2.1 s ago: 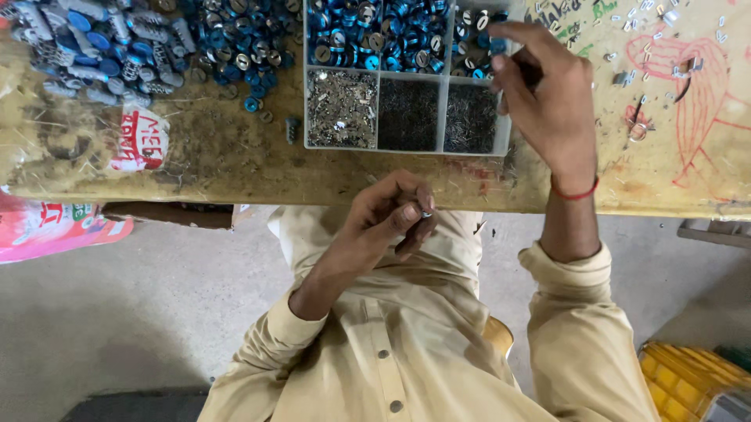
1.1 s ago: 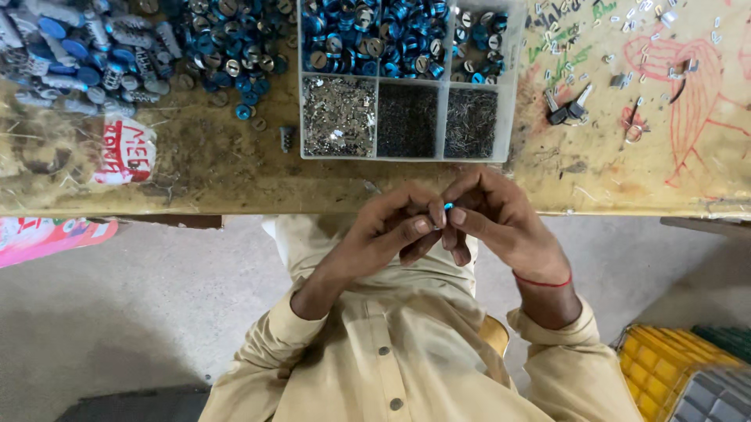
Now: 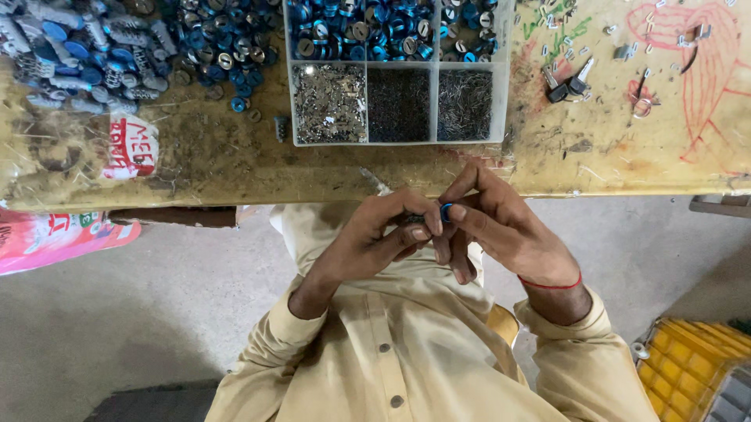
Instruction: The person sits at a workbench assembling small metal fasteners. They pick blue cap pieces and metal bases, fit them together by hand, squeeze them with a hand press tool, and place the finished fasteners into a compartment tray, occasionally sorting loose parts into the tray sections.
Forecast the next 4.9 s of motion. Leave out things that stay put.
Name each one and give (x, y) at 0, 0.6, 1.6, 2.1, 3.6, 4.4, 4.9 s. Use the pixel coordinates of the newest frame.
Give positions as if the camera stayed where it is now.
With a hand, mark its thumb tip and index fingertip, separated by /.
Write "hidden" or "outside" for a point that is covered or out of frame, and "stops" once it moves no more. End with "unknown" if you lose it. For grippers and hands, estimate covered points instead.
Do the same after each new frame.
bunch of black-headed keys: (567, 86) (567, 86) (567, 86) hidden (582, 99) hidden hidden
slotted metal lock cylinder: (417, 219) (413, 209) (392, 197) (386, 199) (422, 217) hidden hidden
round blue cap: (447, 212) (441, 200) (409, 200) (403, 203) (435, 224) hidden hidden
left hand: (428, 230)/(434, 225) (426, 222)/(432, 211) (402, 202)/(408, 191) (397, 207)/(405, 194) (419, 224)/(437, 214) (424, 220)/(420, 170) (402, 181)/(396, 132)
right hand: (456, 208)/(451, 208) (450, 201)/(446, 201) (482, 16)/(486, 1) (486, 46)/(487, 45) (581, 101)/(606, 97) (463, 230)/(419, 192) unknown

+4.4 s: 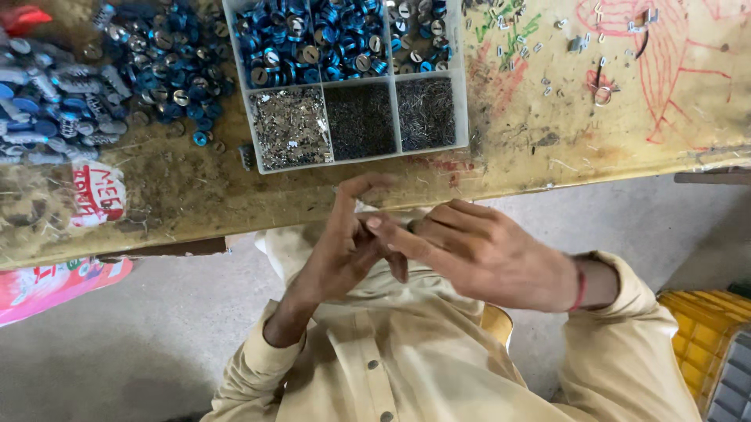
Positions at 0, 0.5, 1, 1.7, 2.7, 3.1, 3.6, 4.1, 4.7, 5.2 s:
bunch of black-headed keys: hidden hidden hidden (438, 215) hidden hidden (429, 221) (445, 227) (414, 236) (426, 234)
slotted metal lock cylinder: hidden hidden hidden (393, 214) (364, 243) (344, 238) (338, 233) (362, 256) (358, 255) (355, 255)
round blue cap: hidden hidden hidden (406, 213) (372, 244) (355, 237) (348, 231) (373, 257) hidden hidden
left hand: (395, 235)/(386, 185) (371, 197)/(360, 149) (399, 192)/(393, 137) (394, 221)/(398, 193) (363, 253)/(378, 232) (349, 248)/(355, 224) (345, 242)/(349, 218) (365, 262)/(366, 239) (373, 248)/(386, 225) (371, 267)/(367, 247)

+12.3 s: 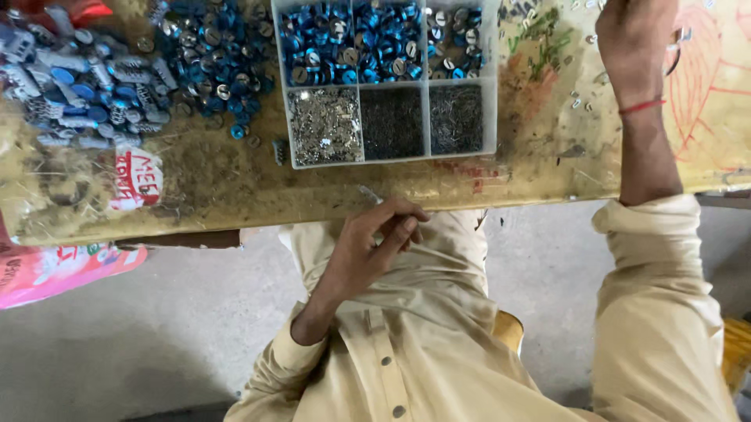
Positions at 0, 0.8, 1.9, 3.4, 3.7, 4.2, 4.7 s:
bunch of black-headed keys: hidden (546, 179) (592, 203) (595, 201) (590, 200) stops
slotted metal lock cylinder: hidden (534, 150) (566, 193) (569, 196) (561, 190) (555, 188) (552, 188)
round blue cap: hidden (544, 159) (574, 195) (574, 196) (569, 191) (564, 188) (562, 188)
grey metal lock sleeve: hidden (526, 142) (576, 190) (576, 194) (566, 189) (560, 186) (560, 185)
left hand: (414, 225)/(422, 218) (527, 161)/(530, 134) (569, 210)/(605, 168) (557, 205)/(593, 169) (548, 198)/(582, 167) (545, 192)/(571, 164) (549, 198)/(571, 165)
right hand: outside/(613, 5) (557, 155)/(543, 157) (564, 200)/(595, 175) (568, 204)/(591, 189) (567, 206)/(590, 188) (561, 202)/(582, 182) (557, 203)/(582, 185)

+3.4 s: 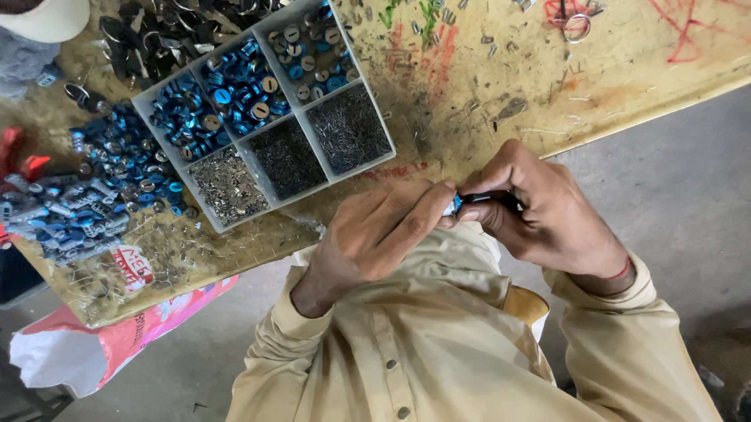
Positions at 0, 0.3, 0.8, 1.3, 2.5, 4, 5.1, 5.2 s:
bunch of black-headed keys: (490, 198) (476, 204) (478, 199) (475, 198) (448, 202) (377, 251) (381, 245) (378, 242)
slotted metal lock cylinder: (448, 206) (432, 206) (430, 202) (426, 203) (402, 205) hidden hidden hidden
round blue cap: (455, 204) (442, 204) (440, 199) (437, 200) (411, 203) (360, 254) (356, 245) (360, 242)
grey metal lock sleeve: (446, 207) (431, 207) (428, 202) (423, 204) (395, 208) hidden hidden hidden
left hand: (441, 218)/(445, 182) (426, 214)/(430, 185) (423, 208)/(424, 180) (425, 215)/(420, 184) (394, 219)/(390, 183) (332, 266)/(326, 246) (333, 263)/(326, 240) (329, 264)/(322, 239)
right hand: (464, 206)/(479, 187) (457, 214)/(465, 194) (454, 207)/(459, 187) (450, 210)/(462, 189) (430, 207)/(425, 189) (380, 254)/(361, 234) (374, 245)/(364, 226) (374, 243)/(365, 226)

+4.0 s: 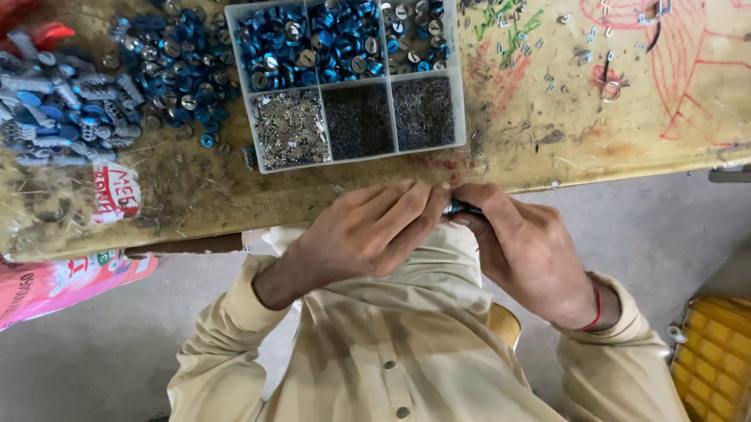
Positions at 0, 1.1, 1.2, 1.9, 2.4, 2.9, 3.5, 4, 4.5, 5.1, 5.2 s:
bunch of black-headed keys: (469, 210) (472, 206) (464, 205) (504, 188) (606, 202) (557, 182) (555, 184) (559, 185) (567, 185) (542, 188) (546, 191)
slotted metal lock cylinder: hidden hidden hidden (461, 181) (585, 177) (529, 166) (525, 168) (530, 169) (537, 170) (512, 173) (513, 173)
round blue cap: (455, 207) (448, 201) (452, 199) (481, 184) (600, 186) (543, 173) (538, 175) (543, 176) (550, 176) (526, 179) (527, 180)
left hand: (416, 217)/(435, 189) (413, 217)/(427, 187) (407, 218)/(423, 185) (392, 136)/(396, 128) (516, 14)/(515, 6) (430, 99)/(435, 87) (421, 100)/(427, 88) (432, 102)/(439, 83) (439, 108)/(433, 98) (568, 3)/outside outside
right hand: (464, 215)/(464, 188) (459, 207)/(465, 183) (454, 207)/(459, 186) (484, 193)/(500, 169) (601, 190)/(605, 182) (546, 176)/(552, 170) (542, 177)/(547, 170) (544, 178)/(549, 169) (554, 179)/(558, 170) (527, 185)/(534, 175) (528, 187)/(535, 177)

